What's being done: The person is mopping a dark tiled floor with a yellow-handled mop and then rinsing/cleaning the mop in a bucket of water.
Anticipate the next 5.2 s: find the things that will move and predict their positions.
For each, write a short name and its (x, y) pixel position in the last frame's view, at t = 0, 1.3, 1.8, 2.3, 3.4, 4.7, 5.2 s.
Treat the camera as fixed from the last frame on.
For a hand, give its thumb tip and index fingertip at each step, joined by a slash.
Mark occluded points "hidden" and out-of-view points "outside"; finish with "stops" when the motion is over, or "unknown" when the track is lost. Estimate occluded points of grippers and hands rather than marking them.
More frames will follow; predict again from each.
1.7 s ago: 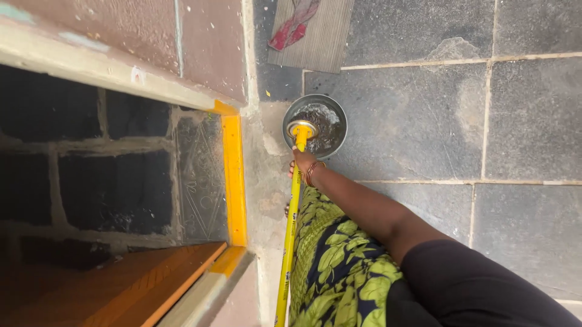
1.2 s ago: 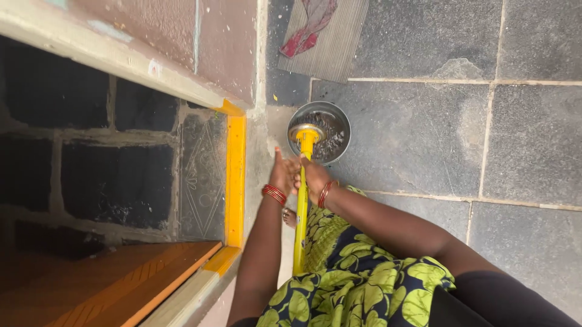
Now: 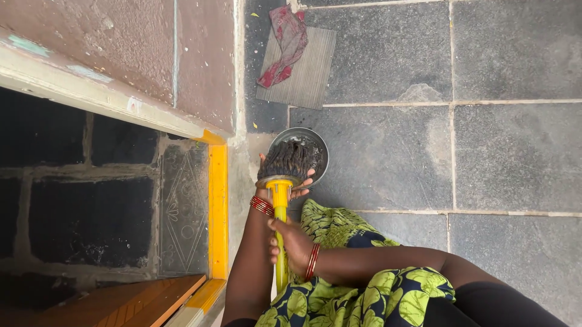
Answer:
yellow-handled string mop: (280, 189) (289, 207) (301, 223) (312, 212) (317, 204) (315, 225) (329, 208)
left hand: (258, 153)/(304, 158) (264, 151)/(286, 140) (285, 170)/(312, 166) (290, 170)/(313, 169) (300, 167)/(310, 172) (281, 183)/(323, 170) (309, 166)/(328, 166)
right hand: (269, 222)/(274, 226) (316, 129)/(283, 143) (300, 119)/(280, 145) (287, 142)/(291, 139) (290, 146)/(297, 126) (300, 122)/(292, 132) (283, 146)/(292, 138)

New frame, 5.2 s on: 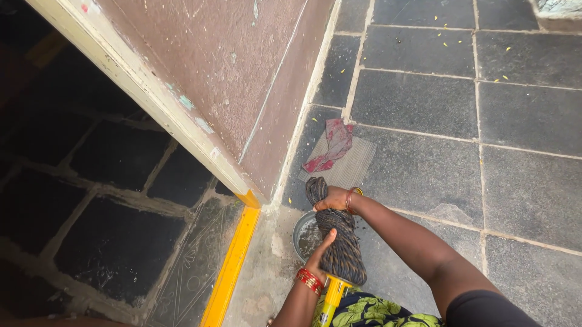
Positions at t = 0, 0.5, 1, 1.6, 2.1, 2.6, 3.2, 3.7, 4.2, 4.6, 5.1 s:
yellow-handled string mop: (340, 277) (348, 269) (349, 266) (334, 268) (330, 292) (322, 295) (322, 289) (326, 274) (334, 266) (341, 262) (329, 258)
left hand: (332, 229)/(348, 237) (340, 226)/(352, 233) (337, 228)/(327, 236) (324, 217)/(348, 224) (331, 224)/(362, 230) (321, 232)/(354, 236) (319, 224)/(347, 237) (328, 217)/(344, 227) (333, 221)/(340, 229) (334, 211)/(332, 213) (328, 219)/(311, 221)
right hand: (314, 210)/(322, 208) (322, 220)/(323, 209) (321, 227)/(325, 217) (299, 211)/(310, 182) (346, 192)/(317, 198) (341, 184)/(322, 183) (313, 213)/(307, 210) (312, 217)/(318, 214) (317, 218)/(319, 212) (321, 219)/(323, 205) (317, 196)/(317, 191)

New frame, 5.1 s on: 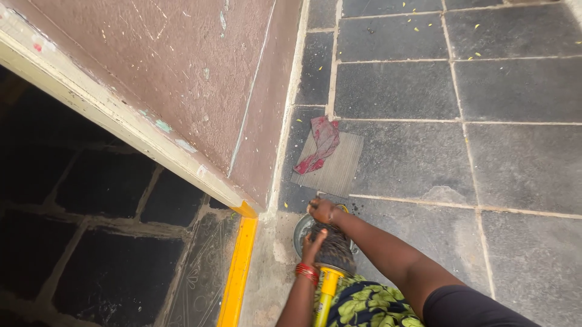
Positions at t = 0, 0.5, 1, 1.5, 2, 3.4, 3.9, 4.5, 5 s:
yellow-handled string mop: (331, 272) (311, 265) (304, 263) (301, 285) outside outside outside outside outside
left hand: (324, 232)/(308, 235) (299, 229)/(313, 226) (280, 225)/(270, 207) (264, 246)/(249, 233) outside outside outside outside outside
right hand: (310, 210)/(310, 204) (349, 215)/(349, 208) (342, 306)/(327, 278) outside outside outside outside outside outside

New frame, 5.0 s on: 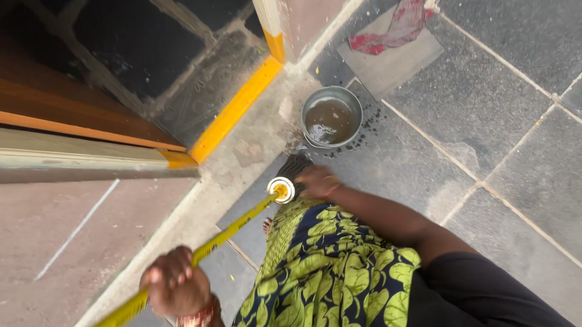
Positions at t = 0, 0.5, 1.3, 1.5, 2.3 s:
yellow-handled string mop: (238, 224) (246, 205) (189, 215) (177, 210) (164, 176)
left hand: (153, 278)/(173, 291) (186, 228)/(203, 245) (156, 214)/(163, 226) (148, 201)/(157, 215) (129, 178)/(136, 187)
right hand: (303, 195)/(302, 186) (441, 217)/(446, 219) (369, 166)/(372, 163) (332, 143)/(335, 138) (374, 166)/(381, 165)

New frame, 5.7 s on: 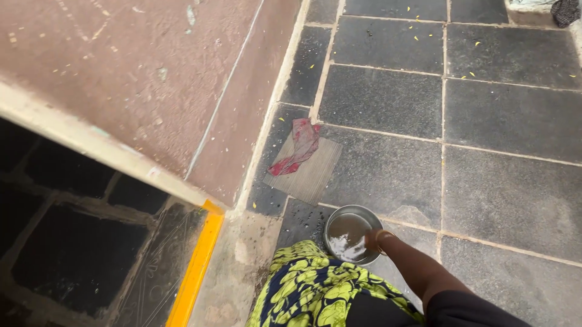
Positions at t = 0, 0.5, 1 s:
grey metal bucket: (353, 234) (346, 246) (342, 254)
right hand: (363, 243)/(366, 242) (350, 270)/(353, 266) (376, 285)/(379, 278)

